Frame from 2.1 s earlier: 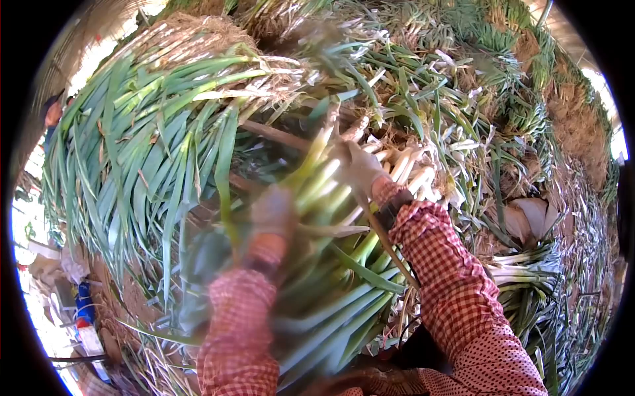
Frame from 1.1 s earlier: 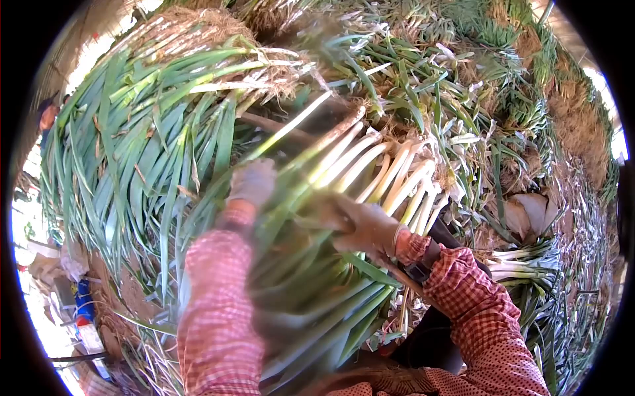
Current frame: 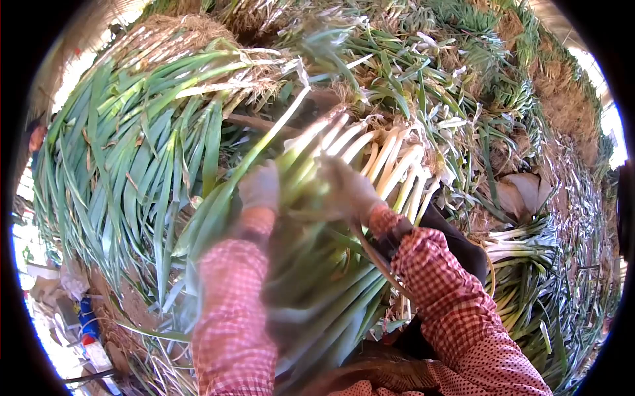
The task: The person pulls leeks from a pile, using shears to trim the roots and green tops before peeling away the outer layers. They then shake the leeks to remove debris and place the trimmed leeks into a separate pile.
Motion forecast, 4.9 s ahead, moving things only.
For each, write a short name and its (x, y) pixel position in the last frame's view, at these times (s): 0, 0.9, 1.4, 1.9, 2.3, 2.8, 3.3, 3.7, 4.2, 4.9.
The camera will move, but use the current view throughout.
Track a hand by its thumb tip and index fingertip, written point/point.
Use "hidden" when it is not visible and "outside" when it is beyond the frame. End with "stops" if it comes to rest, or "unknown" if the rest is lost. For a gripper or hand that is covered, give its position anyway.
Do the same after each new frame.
trimming shears: (339, 198) (354, 203) (352, 157) (386, 182) (423, 193) (438, 213) (430, 218) (439, 218) (486, 237) (467, 222)
thick leek: (289, 157) (271, 136) (297, 152) stops
left hand: (266, 172)/(265, 170) (256, 158)/(256, 142) (279, 182)/(275, 164) (296, 192)/(272, 163) (312, 188)/(288, 159) (372, 220)/(352, 193) (335, 249)/(319, 249) (374, 198)/(353, 201) (444, 156)/(437, 131) (404, 227)/(391, 220)
right hand: (324, 196)/(332, 164) (343, 218)/(336, 181) (338, 161)/(346, 137) (371, 195)/(376, 161) (406, 207)/(417, 172) (430, 222)/(437, 193) (426, 215)/(427, 204) (443, 207)/(439, 197) (485, 249)/(477, 221) (463, 230)/(466, 213)

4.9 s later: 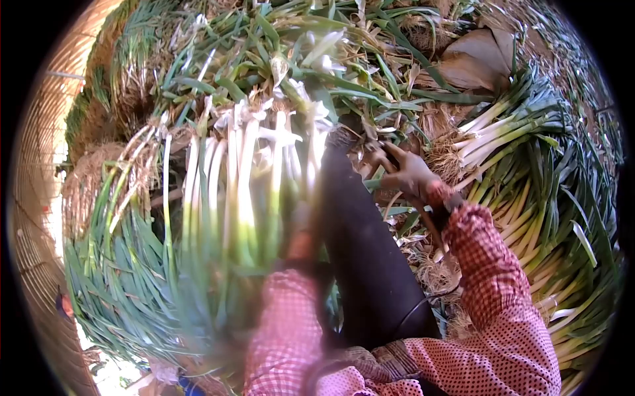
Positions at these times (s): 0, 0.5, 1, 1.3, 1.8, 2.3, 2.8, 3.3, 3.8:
bunch of trimmed leeks: (258, 228) (262, 228) (272, 229) (284, 225) (271, 227) (246, 235) (232, 226) (240, 241) (234, 231)
left hand: (322, 202)/(308, 200) (329, 220)/(330, 214) (317, 200)/(322, 199) (325, 219)/(313, 219) (316, 210)/(318, 208) (273, 221)/(270, 219) (238, 212)/(225, 209) (244, 226)/(234, 212) (152, 157)/(153, 151)
right hand: (376, 177)/(382, 144) (350, 130)/(345, 123) (339, 156)/(320, 160) (329, 166)/(322, 176) (331, 161)/(299, 164) (274, 184)/(256, 187) (237, 183)/(235, 188) (273, 186)/(254, 195) (272, 188)/(259, 194)

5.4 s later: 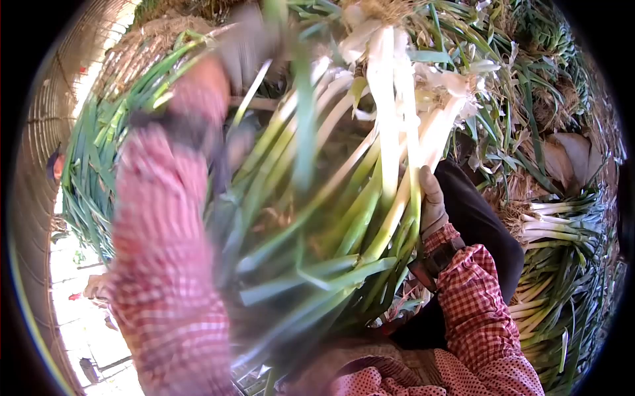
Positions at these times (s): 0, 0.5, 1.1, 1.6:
bunch of trimmed leeks: (352, 203) (336, 200) (322, 191) (328, 196)
thin leek: (239, 114) (239, 114) (221, 115) hidden
left hand: (279, 68)/(280, 69) (283, 150)/(258, 132) (257, 126)/(243, 117) (272, 149)/(266, 139)
right hand: (428, 168)/(388, 164) (408, 163)/(386, 165) (394, 152)/(374, 161) (396, 157)/(378, 165)

